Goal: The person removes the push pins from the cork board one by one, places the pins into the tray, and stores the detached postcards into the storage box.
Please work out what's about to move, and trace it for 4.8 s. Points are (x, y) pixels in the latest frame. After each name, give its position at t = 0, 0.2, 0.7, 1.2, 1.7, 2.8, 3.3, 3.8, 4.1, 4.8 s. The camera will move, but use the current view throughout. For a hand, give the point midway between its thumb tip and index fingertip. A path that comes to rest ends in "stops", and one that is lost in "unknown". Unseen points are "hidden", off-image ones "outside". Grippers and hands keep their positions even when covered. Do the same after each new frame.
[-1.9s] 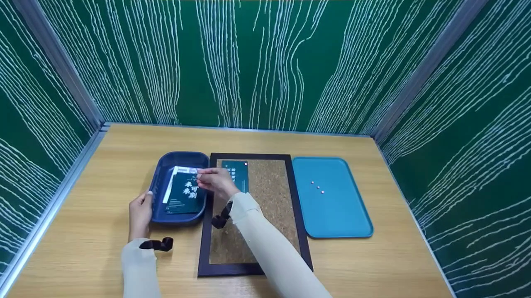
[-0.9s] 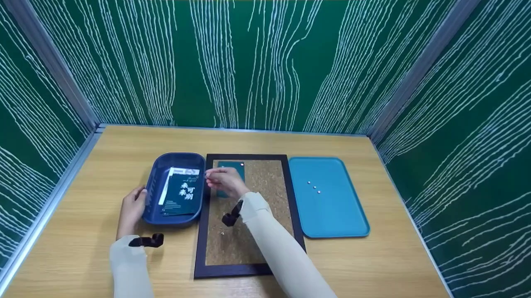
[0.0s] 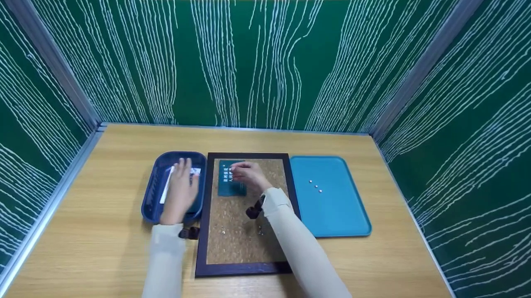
left hand: (204, 165) (221, 164) (246, 170) (251, 175) (255, 177) (252, 182) stops
right hand: (243, 166) (249, 165) (256, 162) (257, 162) (257, 161) stops

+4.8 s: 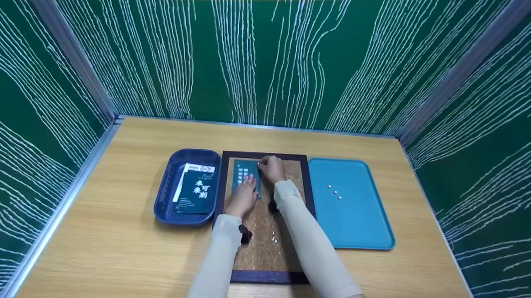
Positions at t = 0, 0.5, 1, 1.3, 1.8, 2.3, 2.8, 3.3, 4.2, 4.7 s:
small round-headed push pin: (258, 163) (259, 163) (260, 162) (261, 162) (268, 160) (279, 161) (291, 163) (312, 166) (336, 174) (338, 175)
right hand: (269, 162) (270, 161) (272, 161) (273, 161) (279, 159) (289, 160) (302, 162) (323, 165) (347, 172) (350, 174)

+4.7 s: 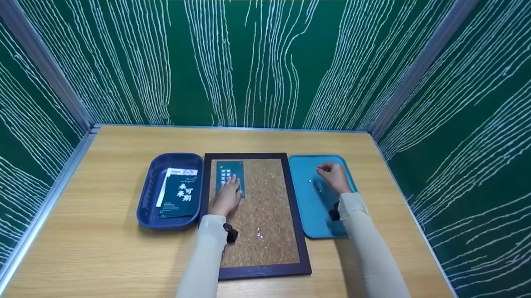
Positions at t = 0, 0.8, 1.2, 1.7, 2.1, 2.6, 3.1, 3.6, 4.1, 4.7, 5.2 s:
right hand: (328, 167) (329, 168) (331, 167) (330, 167) (329, 166) (322, 162) (310, 159) (295, 160) (277, 164) (263, 168) (259, 170)

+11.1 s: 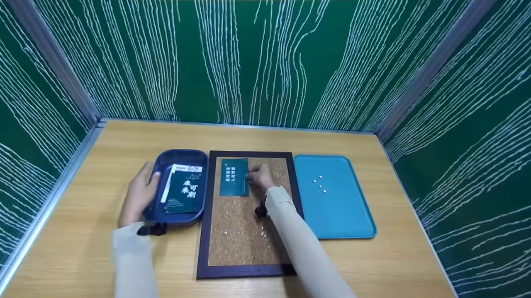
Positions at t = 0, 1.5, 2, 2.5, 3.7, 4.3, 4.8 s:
left hand: (164, 164) (159, 183) unknown

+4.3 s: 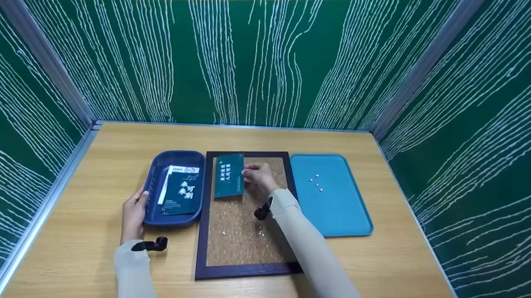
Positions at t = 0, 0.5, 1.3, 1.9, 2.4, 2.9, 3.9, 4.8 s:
teal postcard with two lines of small white characters: (229, 175) (228, 172) (221, 166) (207, 167) (195, 170) (187, 172) (180, 178) (178, 179)
right hand: (255, 168) (253, 166) (247, 159) (233, 159) (221, 162) (214, 164) (206, 169) (203, 171)

